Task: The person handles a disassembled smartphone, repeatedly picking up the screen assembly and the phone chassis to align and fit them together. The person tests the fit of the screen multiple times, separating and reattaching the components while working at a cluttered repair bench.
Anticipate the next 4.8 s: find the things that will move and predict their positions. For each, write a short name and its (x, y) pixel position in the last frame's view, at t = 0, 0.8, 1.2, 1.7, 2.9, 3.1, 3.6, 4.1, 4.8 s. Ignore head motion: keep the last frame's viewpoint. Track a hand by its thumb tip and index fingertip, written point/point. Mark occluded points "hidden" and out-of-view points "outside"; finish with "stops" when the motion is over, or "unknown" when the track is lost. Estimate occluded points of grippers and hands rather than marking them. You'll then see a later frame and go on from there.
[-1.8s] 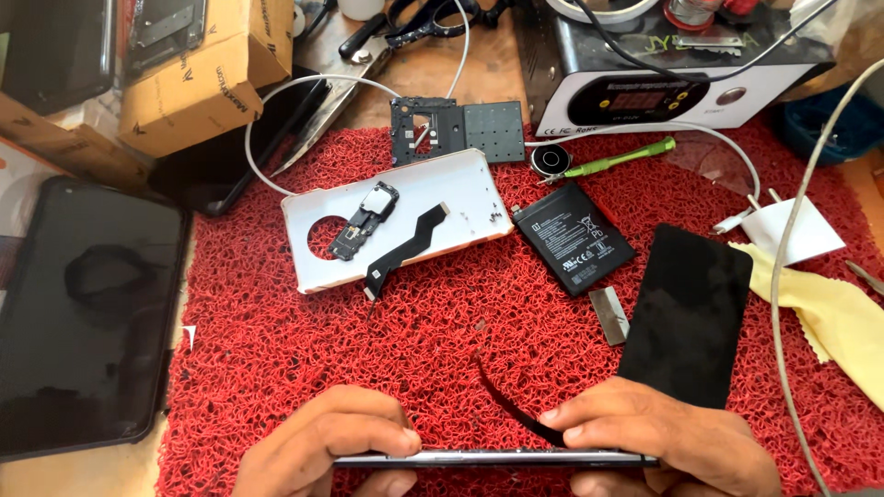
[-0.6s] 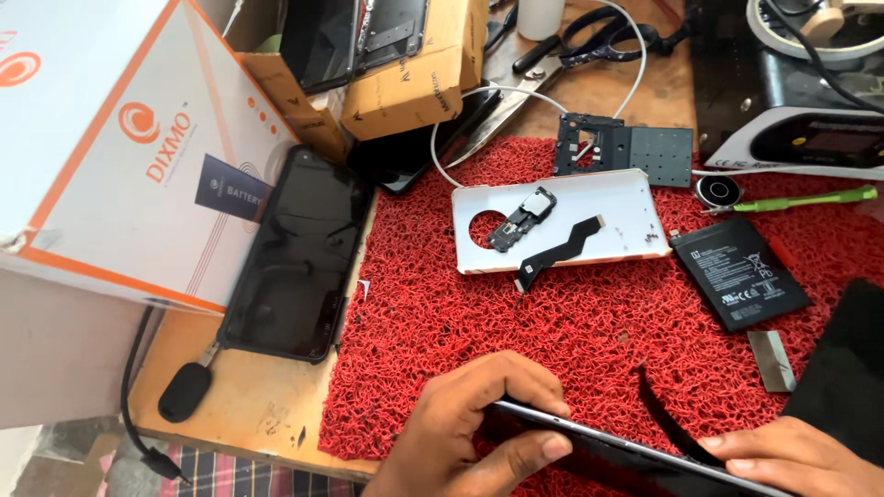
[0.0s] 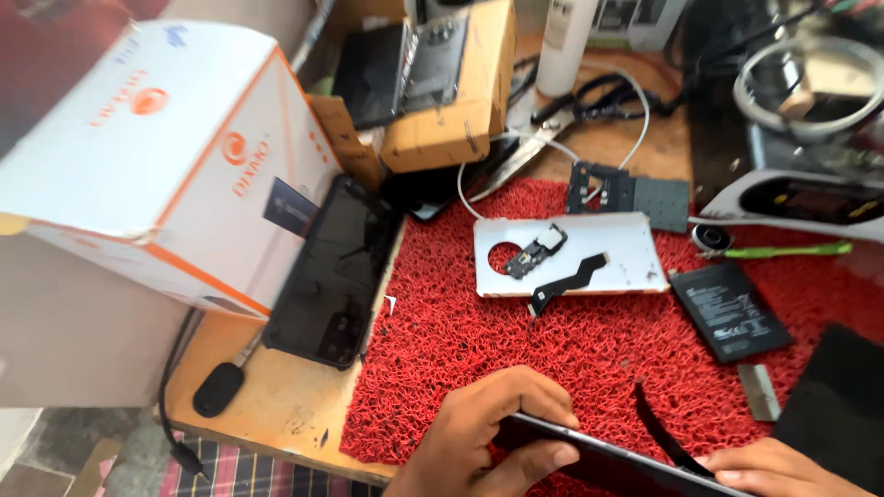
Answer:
phone chassis (mid-frame): (622, 457) (654, 493) (625, 453) (619, 435) (649, 454) outside outside (677, 486) (673, 487)
phone screen assembly with flex cable: (610, 471) outside (617, 472) (612, 465) outside outside outside outside outside
left hand: (577, 460)/(562, 429) (566, 496)/(567, 459) (547, 450)/(551, 422) (530, 410)/(540, 392) (566, 421)/(556, 395) (558, 473)/(566, 412) outside outside/(569, 475) outside/(565, 476)
right hand: outside/(723, 477) outside outside/(729, 478) outside/(766, 491) outside outside outside outside/(799, 464) outside/(799, 469)

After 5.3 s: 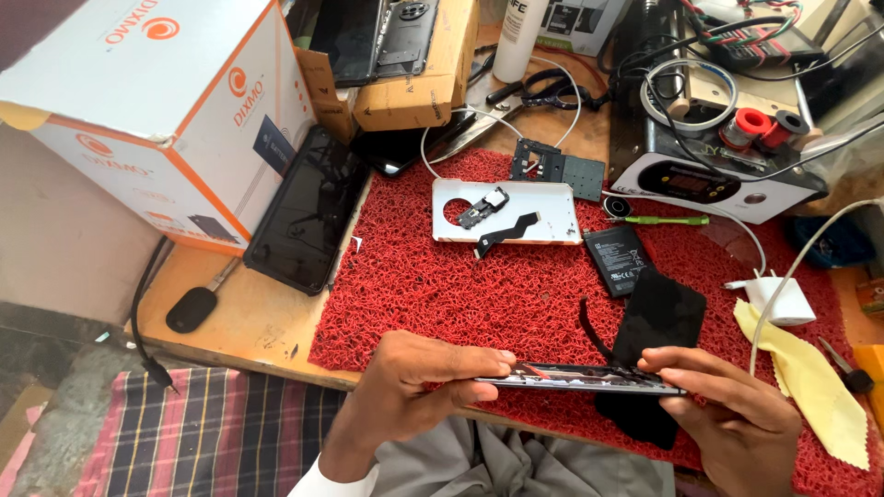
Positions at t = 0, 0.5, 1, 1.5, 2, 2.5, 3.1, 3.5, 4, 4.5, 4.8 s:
phone chassis (mid-frame): (580, 378) (575, 377) (556, 368) (541, 380) (554, 400) (549, 402) (582, 308) (610, 114) (612, 169) (620, 167) (660, 165)
phone screen assembly with flex cable: (580, 388) (575, 384) (556, 374) hidden hidden hidden (579, 314) (599, 128) (610, 174) (618, 176) (657, 172)
left hand: (491, 392)/(500, 365) (500, 384)/(495, 355) (496, 386)/(493, 352) (493, 405)/(487, 379) (491, 450)/(495, 419) (494, 456)/(497, 420) (546, 312)/(538, 281) (618, 114)/(632, 87) (643, 181)/(661, 146) (648, 184)/(661, 111) (631, 172)/(644, 134)
right hand: (663, 398)/(666, 369) (660, 404)/(668, 379) (649, 389)/(646, 356) (579, 398)/(588, 378) (582, 441)/(587, 429) (562, 446)/(590, 430) (602, 338)/(632, 318) (613, 171)/(640, 161) (628, 197)/(638, 177) (623, 190)/(637, 161) (637, 176)/(651, 155)

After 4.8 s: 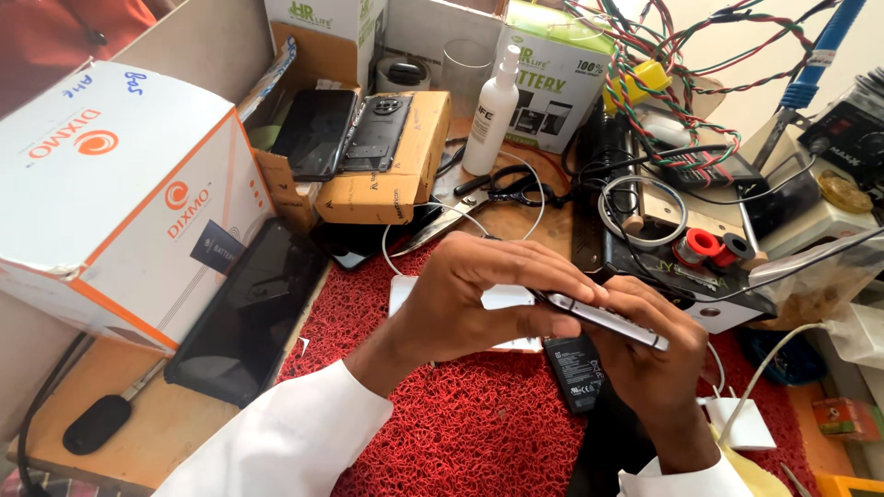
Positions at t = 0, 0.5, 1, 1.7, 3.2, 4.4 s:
phone chassis (mid-frame): (602, 316) (612, 325) (596, 308) (589, 298) (567, 284) (587, 253)
phone screen assembly with flex cable: (599, 323) (609, 331) (593, 316) (585, 307) (554, 290) (528, 265)
left hand: (568, 337)/(579, 302) (578, 342)/(590, 311) (568, 321)/(579, 289) (555, 297)/(572, 277) (555, 262)/(519, 208) (509, 229)/(511, 181)
right hand: (585, 310)/(598, 292) (584, 313)/(591, 298) (573, 320)/(580, 297) (574, 313)/(584, 300) (602, 310)/(579, 287) (663, 291)/(583, 264)

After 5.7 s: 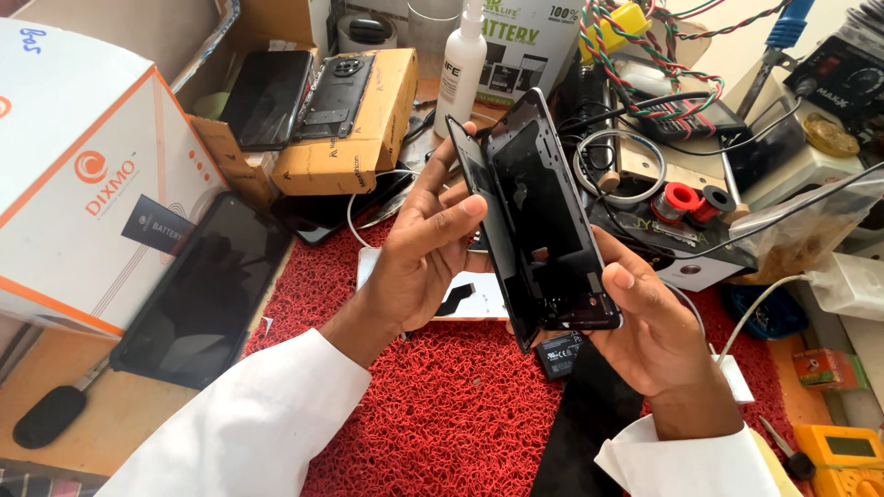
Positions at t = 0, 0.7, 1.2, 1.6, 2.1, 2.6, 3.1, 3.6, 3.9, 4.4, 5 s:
phone chassis (mid-frame): (550, 214) (539, 222) (547, 215) (564, 220) (563, 365) (583, 482) (552, 492) outside stops
phone screen assembly with flex cable: (490, 232) (502, 233) (498, 230) (504, 240) (484, 338) (402, 433) (414, 429) (419, 414) (418, 410) (411, 453) (325, 437)
left hand: (473, 200)/(471, 126) (492, 208)/(470, 135) (486, 201)/(470, 128) (485, 205)/(474, 140) (470, 311)/(442, 217) (339, 407)/(359, 324) (370, 419)/(351, 322) (418, 433)/(359, 318) (417, 441)/(358, 321) (402, 430)/(355, 323) (273, 426)/(255, 339)
right hand: (620, 267)/(557, 225) (593, 281)/(539, 240) (617, 270)/(555, 219) (631, 262)/(554, 219) (589, 347)/(552, 301) (634, 444)/(622, 375) (590, 420)/(609, 370) (477, 494)/(483, 473) (479, 474)/(479, 475) (473, 471)/(469, 470) (465, 447)/(483, 409)

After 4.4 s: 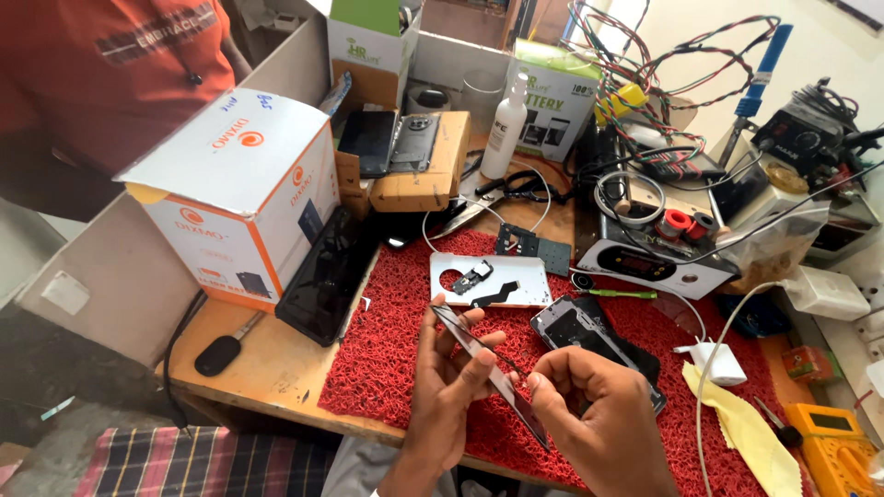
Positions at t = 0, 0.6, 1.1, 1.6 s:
phone chassis (mid-frame): (588, 345) (588, 345) (607, 368) (633, 364)
phone screen assembly with flex cable: (490, 373) (427, 365) (535, 380) (582, 370)
left hand: (488, 350)/(441, 295) (401, 347)/(376, 301) (541, 348)/(477, 312) (592, 355)/(551, 299)
right hand: (536, 378)/(532, 382) (519, 391)/(530, 368) (596, 376)/(612, 373) (627, 355)/(622, 356)

